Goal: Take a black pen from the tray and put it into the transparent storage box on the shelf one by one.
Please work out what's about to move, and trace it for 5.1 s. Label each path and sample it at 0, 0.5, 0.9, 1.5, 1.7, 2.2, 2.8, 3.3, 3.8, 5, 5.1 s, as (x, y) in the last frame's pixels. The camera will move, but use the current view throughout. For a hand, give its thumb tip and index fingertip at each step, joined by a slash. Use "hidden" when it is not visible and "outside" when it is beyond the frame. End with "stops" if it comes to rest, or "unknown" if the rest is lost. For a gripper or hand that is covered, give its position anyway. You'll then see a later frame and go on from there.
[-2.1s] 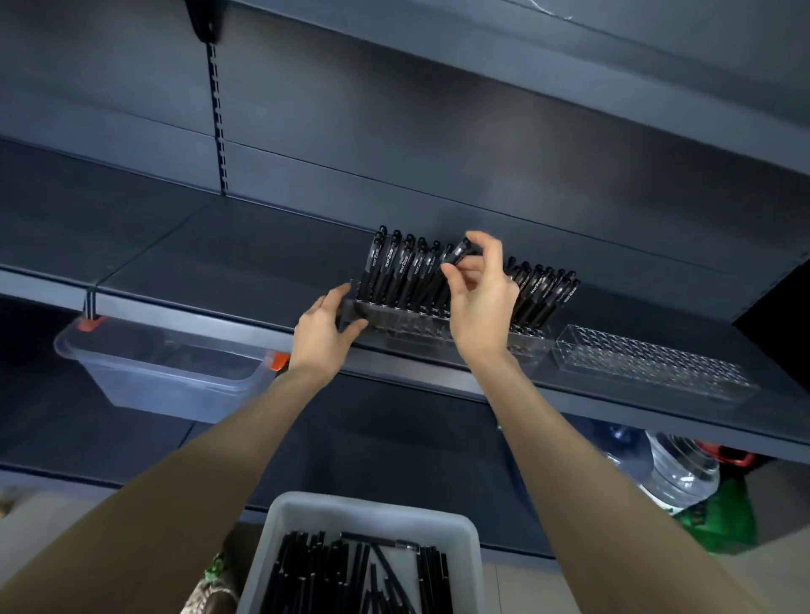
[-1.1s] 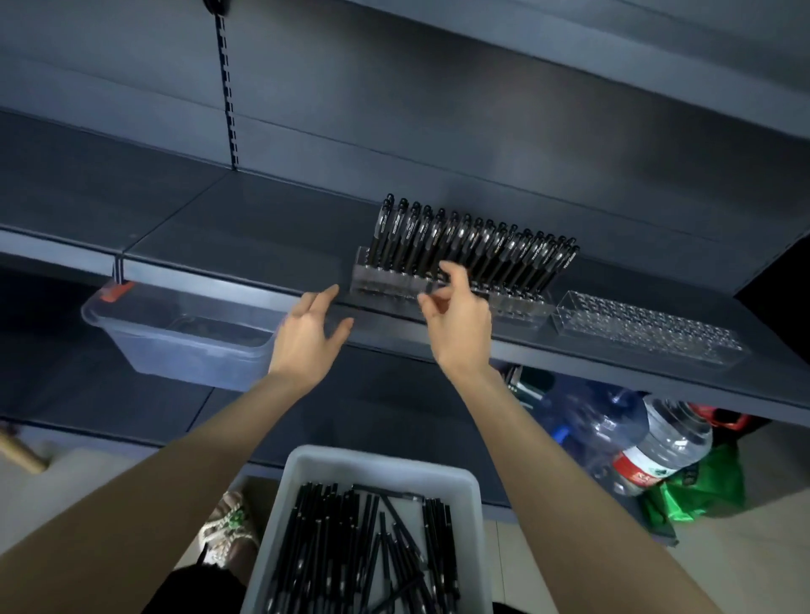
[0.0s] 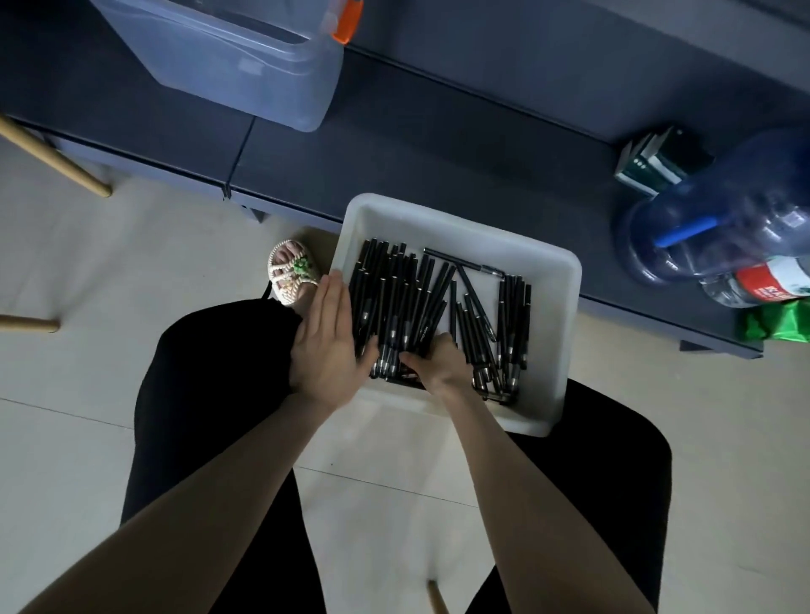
black pen: (430, 332) (429, 321) (453, 315) outside outside outside outside outside hidden hidden hidden
black pen: hidden hidden hidden hidden hidden hidden hidden hidden hidden (590, 135) (666, 47)
left hand: (375, 333)/(342, 287) (375, 332)/(341, 288) (388, 316)/(371, 257) (613, 63)/(622, 51) outside outside outside outside (369, 317)/(349, 265) (500, 213)/(501, 212) (535, 164)/(536, 165)
right hand: (400, 351)/(423, 345) (418, 341)/(428, 352) (463, 327)/(458, 307) outside unknown

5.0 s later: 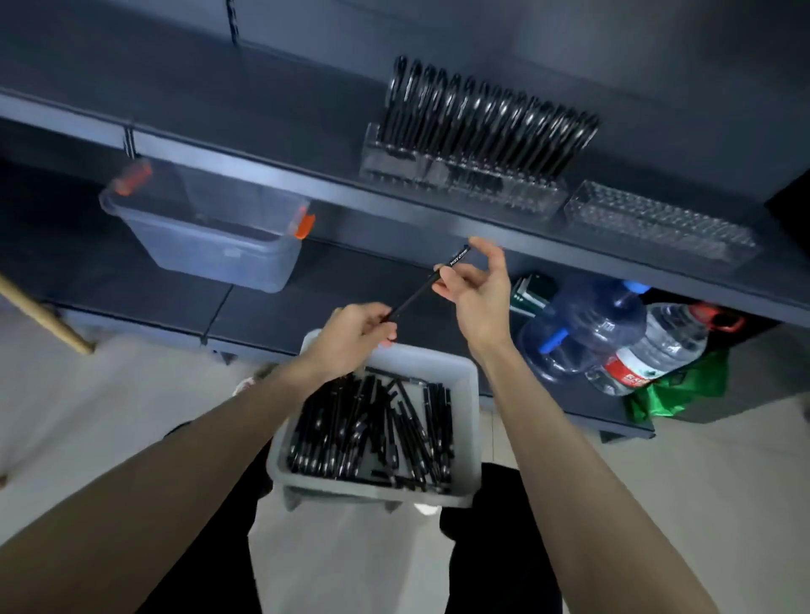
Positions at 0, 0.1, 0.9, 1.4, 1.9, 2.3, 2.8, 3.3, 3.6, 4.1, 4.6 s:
black pen: (427, 284) (441, 249) (485, 111) (471, 122) (474, 119) hidden hidden hidden hidden hidden hidden
black pen: hidden hidden hidden hidden hidden hidden (383, 431) (398, 406) (430, 324) (511, 152) (508, 105)
left hand: (392, 325)/(394, 325) (401, 298)/(404, 299) (388, 161)/(368, 117) (384, 161)/(369, 117) (361, 214)/(349, 181) (328, 399)/(305, 360) (329, 424)/(299, 393) (332, 423)/(317, 381) (389, 339)/(394, 319) (448, 207)/(437, 167) (394, 159)/(361, 106)
right hand: (441, 270)/(465, 242) (459, 233)/(481, 205) (488, 99)/(508, 71) (480, 113)/(488, 85) (463, 171)/(481, 142) (387, 379)/(399, 362) (371, 447)/(378, 435) (402, 414)/(400, 406) (436, 324)/(443, 314) (522, 137)/(558, 99) (517, 91)/(545, 59)

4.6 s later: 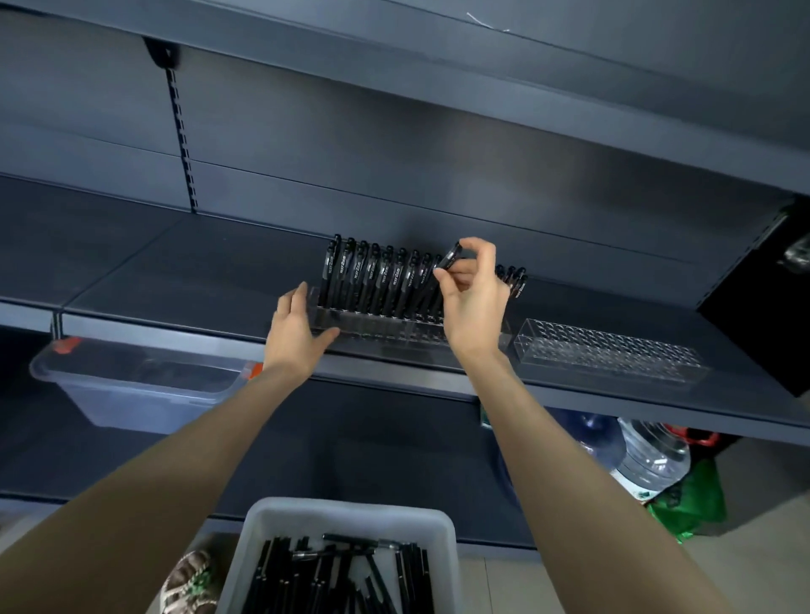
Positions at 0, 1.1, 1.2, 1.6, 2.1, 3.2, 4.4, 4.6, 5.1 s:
black pen: hidden hidden hidden hidden hidden (364, 540) (454, 285) (447, 283) (439, 291)
left hand: (335, 324)/(301, 279) (327, 333)/(301, 288) (320, 348)/(295, 306) (268, 574)/(246, 528) outside/(224, 608) (338, 539)/(348, 499) (336, 328)/(297, 282) (339, 328)/(305, 284) (338, 330)/(304, 284)
right hand: (441, 268)/(460, 241) (423, 300)/(434, 261) (420, 316)/(434, 280) (356, 558)/(364, 532) outside/(352, 607) (376, 556)/(369, 541) (466, 268)/(475, 251) (464, 268)/(471, 247) (448, 274)/(452, 253)

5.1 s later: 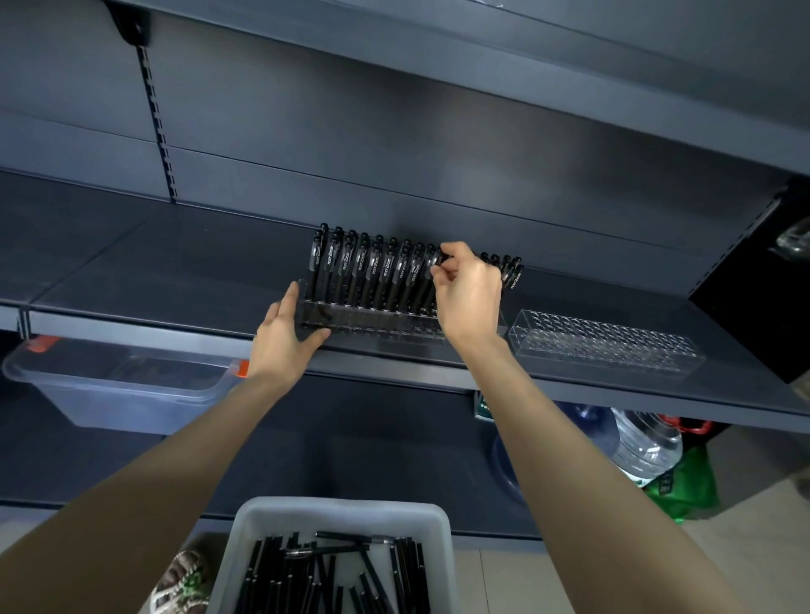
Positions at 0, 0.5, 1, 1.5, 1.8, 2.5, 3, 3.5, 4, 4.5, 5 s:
black pen: hidden hidden hidden outside outside (408, 436) (442, 301) (454, 273) (435, 284) (435, 286) hidden
left hand: (326, 324)/(289, 276) (321, 328)/(281, 276) (261, 567)/(235, 516) outside/(219, 599) outside/(217, 603) (362, 477)/(367, 458) (404, 348)/(407, 326) (332, 313)/(291, 266) (329, 317)/(298, 275) (296, 403)/(265, 361) outside/(218, 602)
right hand: (441, 264)/(444, 242) (434, 283)/(445, 252) (359, 528)/(367, 504) outside outside (442, 414)/(462, 410) (459, 295)/(481, 265) (468, 265)/(477, 233) (446, 283)/(447, 254) (412, 373)/(425, 339) outside/(335, 590)

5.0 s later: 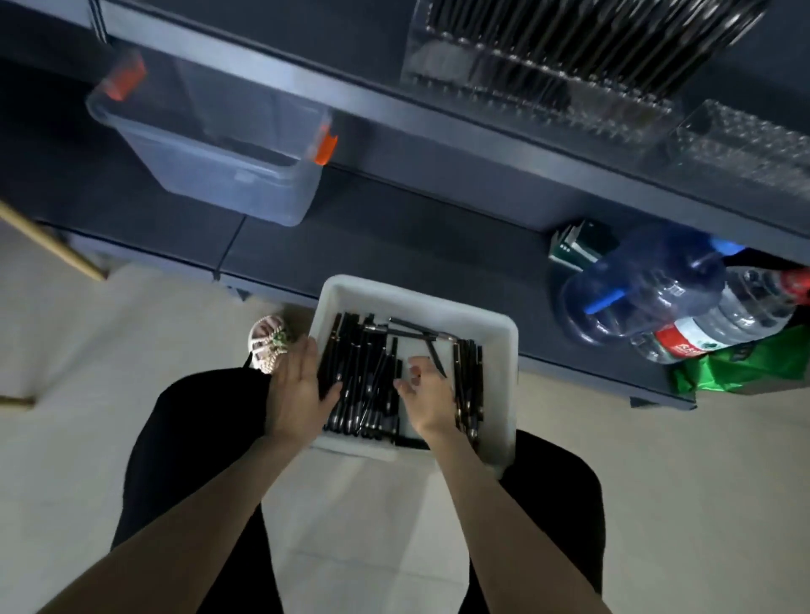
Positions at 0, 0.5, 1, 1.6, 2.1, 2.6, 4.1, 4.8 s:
black pen: hidden (395, 391) (419, 337) (586, 159) outside (651, 20) hidden hidden
left hand: (337, 392)/(312, 346) (340, 389)/(310, 345) (362, 359)/(352, 314) (515, 202)/(522, 195) (465, 59)/outside (445, 58)/outside (340, 395)/(311, 346) (338, 393)/(309, 348)
right hand: (397, 377)/(407, 361) (384, 412)/(391, 399) (434, 360)/(426, 349) (621, 155)/(660, 105) outside outside (391, 405)/(402, 393) (386, 404)/(388, 413)

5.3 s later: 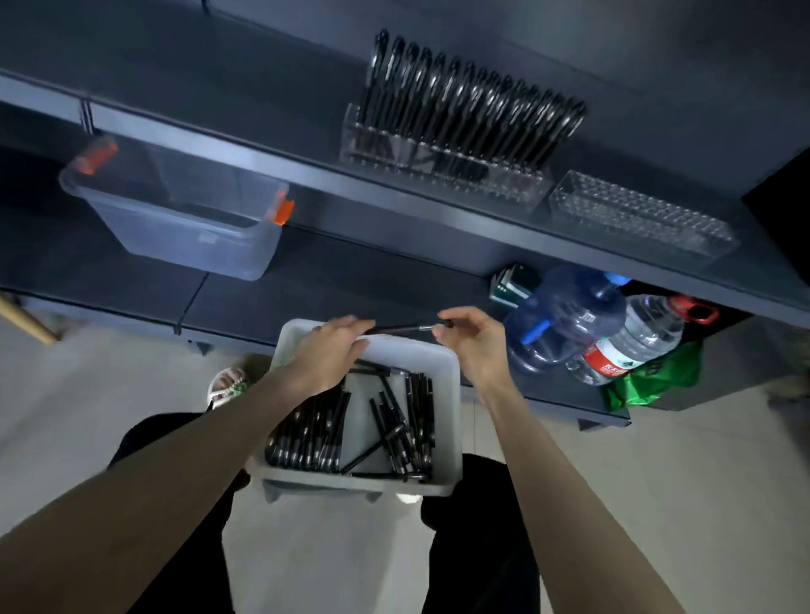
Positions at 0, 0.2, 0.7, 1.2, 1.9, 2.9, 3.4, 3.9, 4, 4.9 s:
black pen: (405, 329) (452, 262) (539, 134) (533, 114) (519, 126) hidden hidden hidden hidden hidden
black pen: hidden hidden hidden hidden hidden hidden (339, 419) (375, 369) (392, 342) (579, 111)
left hand: (365, 333)/(372, 312) (402, 280)/(407, 270) (429, 176)/(415, 135) (381, 137)/(349, 99) (381, 145)/(353, 99) (296, 419)/(269, 380) (299, 414)/(269, 380) (322, 378)/(317, 338) (346, 351)/(348, 312) (405, 155)/(369, 113)
right hand: (433, 336)/(437, 321) (480, 258)/(499, 237) (563, 114)/(594, 87) (552, 98)/(566, 69) (534, 120)/(543, 92) (342, 432)/(351, 422) (321, 443)/(326, 436) (400, 383)/(393, 375) (416, 352)/(414, 345) (589, 92)/(623, 71)

